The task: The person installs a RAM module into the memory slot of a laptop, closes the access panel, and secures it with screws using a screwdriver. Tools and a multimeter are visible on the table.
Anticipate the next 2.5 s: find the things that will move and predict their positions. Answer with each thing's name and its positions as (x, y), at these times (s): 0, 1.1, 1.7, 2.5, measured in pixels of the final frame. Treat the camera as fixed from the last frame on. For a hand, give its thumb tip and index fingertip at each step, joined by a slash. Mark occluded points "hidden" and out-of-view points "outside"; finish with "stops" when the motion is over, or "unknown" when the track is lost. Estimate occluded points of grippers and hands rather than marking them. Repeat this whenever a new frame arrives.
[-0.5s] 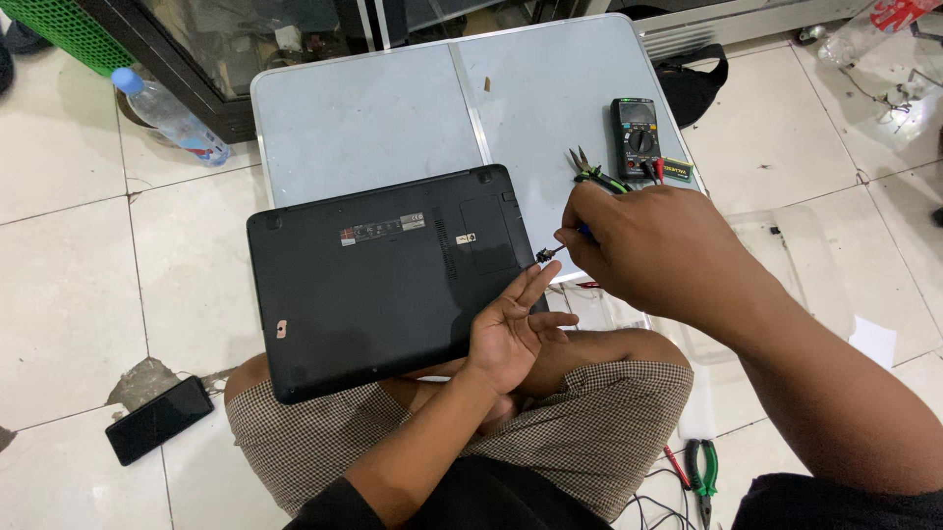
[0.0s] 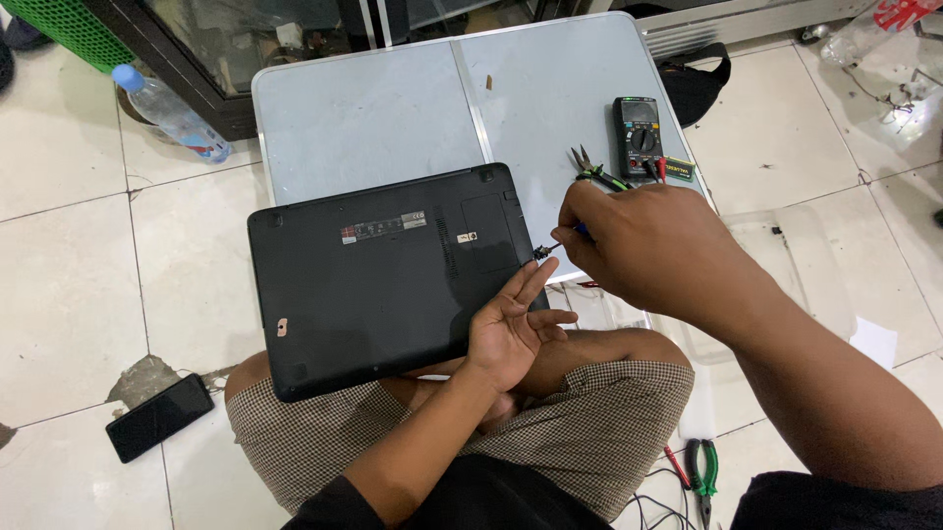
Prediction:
left hand: (524, 306)/(541, 265) (529, 324)/(536, 270) (450, 364)/(470, 376) (421, 354)/(449, 388)
right hand: (567, 230)/(589, 218) (555, 233)/(577, 213) (554, 225)/(573, 192) (550, 236)/(590, 205)

